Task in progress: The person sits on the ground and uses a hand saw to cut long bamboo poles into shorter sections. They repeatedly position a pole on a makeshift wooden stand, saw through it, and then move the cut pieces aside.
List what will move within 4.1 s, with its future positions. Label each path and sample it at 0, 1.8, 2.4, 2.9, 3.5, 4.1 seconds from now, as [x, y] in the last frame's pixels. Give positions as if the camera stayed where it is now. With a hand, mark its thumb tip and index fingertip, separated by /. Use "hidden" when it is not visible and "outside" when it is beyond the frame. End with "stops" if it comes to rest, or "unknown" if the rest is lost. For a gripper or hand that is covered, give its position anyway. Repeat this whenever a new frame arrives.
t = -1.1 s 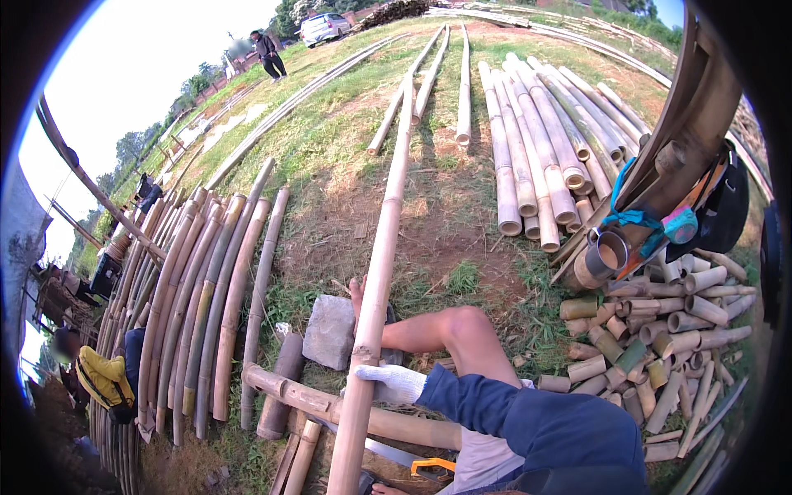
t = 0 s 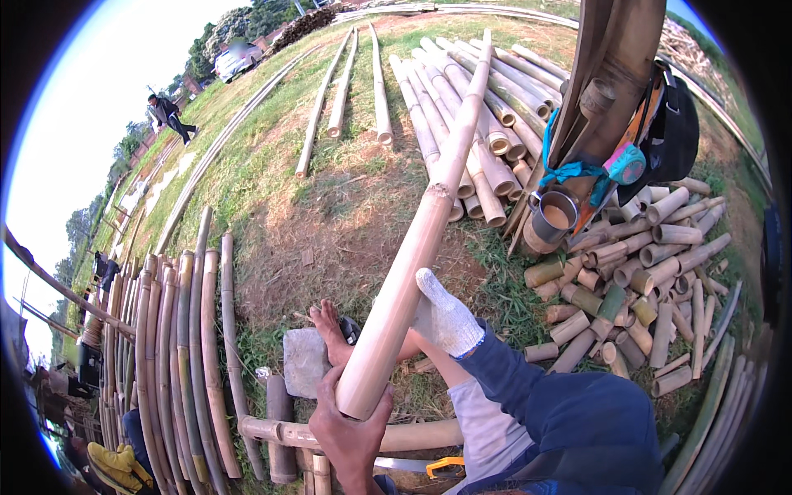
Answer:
tan bamboo pole: [322, 476] outside outside outside outside outside
left hand: [389, 390]/[343, 368] [351, 481]/[326, 471] [316, 477]/[294, 476] [358, 469]/[328, 461] outside outside
right hand: [418, 276]/[394, 276] [350, 318]/[341, 291] [400, 466]/[392, 450] [333, 444]/[320, 419] [333, 415]/[322, 402] [378, 437]/[352, 430]

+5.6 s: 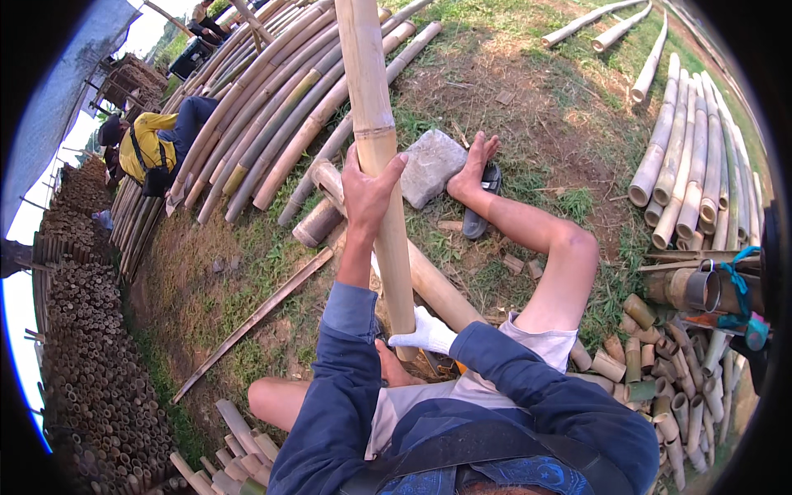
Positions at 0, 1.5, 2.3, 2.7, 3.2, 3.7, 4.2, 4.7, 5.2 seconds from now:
tan bamboo pole: [376, 155] [282, 294] [316, 268] [338, 265] [293, 270] [293, 270] [293, 270] [293, 270] [313, 255]
split bamboo measuring strip: [254, 319] [254, 319] [254, 319] [254, 319] [243, 265] [266, 327] [262, 308] [254, 322] [274, 276]
left hand: [405, 155]/[380, 141] [218, 375]/[199, 370] [297, 269]/[294, 269] [295, 294]/[296, 290] [246, 267]/[246, 261] [311, 319]/[300, 306] [310, 300]/[298, 295] [305, 287]/[289, 279] [311, 271]/[296, 253]
right hand: [389, 344]/[396, 308] [413, 157]/[399, 168] [406, 214]/[407, 195] [386, 252]/[385, 228] [294, 263]/[274, 239] [364, 286]/[340, 274] [385, 237]/[366, 221] [379, 212]/[357, 194] [361, 206]/[353, 184]

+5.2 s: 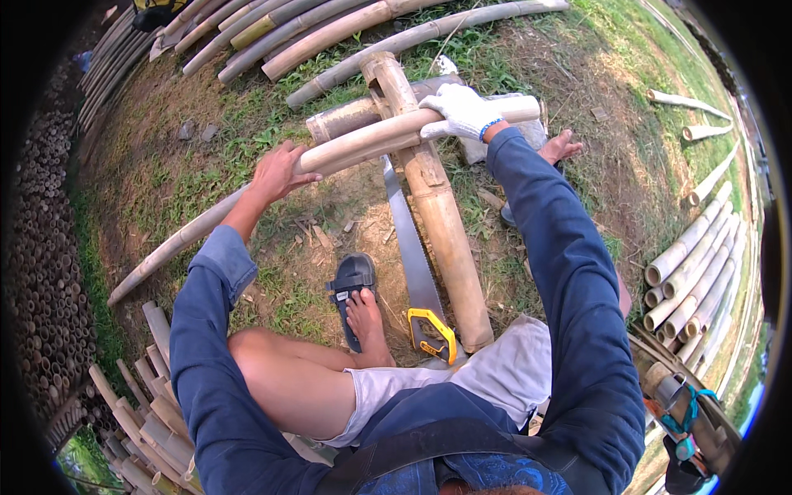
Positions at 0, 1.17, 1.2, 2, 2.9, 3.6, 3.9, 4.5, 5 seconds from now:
tan bamboo pole: [332, 162] [278, 187] [270, 192] [312, 175] [297, 172] [293, 173] [288, 168] [290, 170] [287, 178]
split bamboo measuring strip: [275, 174] [223, 207] [215, 213] [252, 197] [258, 181] stops
hand saw with yellow and black handle: [417, 272] [417, 272] [417, 272] [417, 272] [415, 261] [414, 254] [416, 255] [473, 306] [423, 151]
left hand: [319, 181]/[307, 149] [267, 209]/[263, 174] [269, 206]/[265, 171] [307, 191]/[305, 158] [284, 190]/[282, 158] [290, 187]/[284, 155] [290, 183]/[284, 153] [285, 186]/[279, 153] [284, 191]/[278, 157]
right hand: [423, 134]/[423, 104] [400, 142]/[401, 114] [403, 142]/[405, 113] [402, 172]/[405, 142] [407, 333]/[405, 319] [408, 335]/[409, 327] [416, 334]/[417, 323] [491, 418]/[508, 390] [426, 238]/[438, 217]

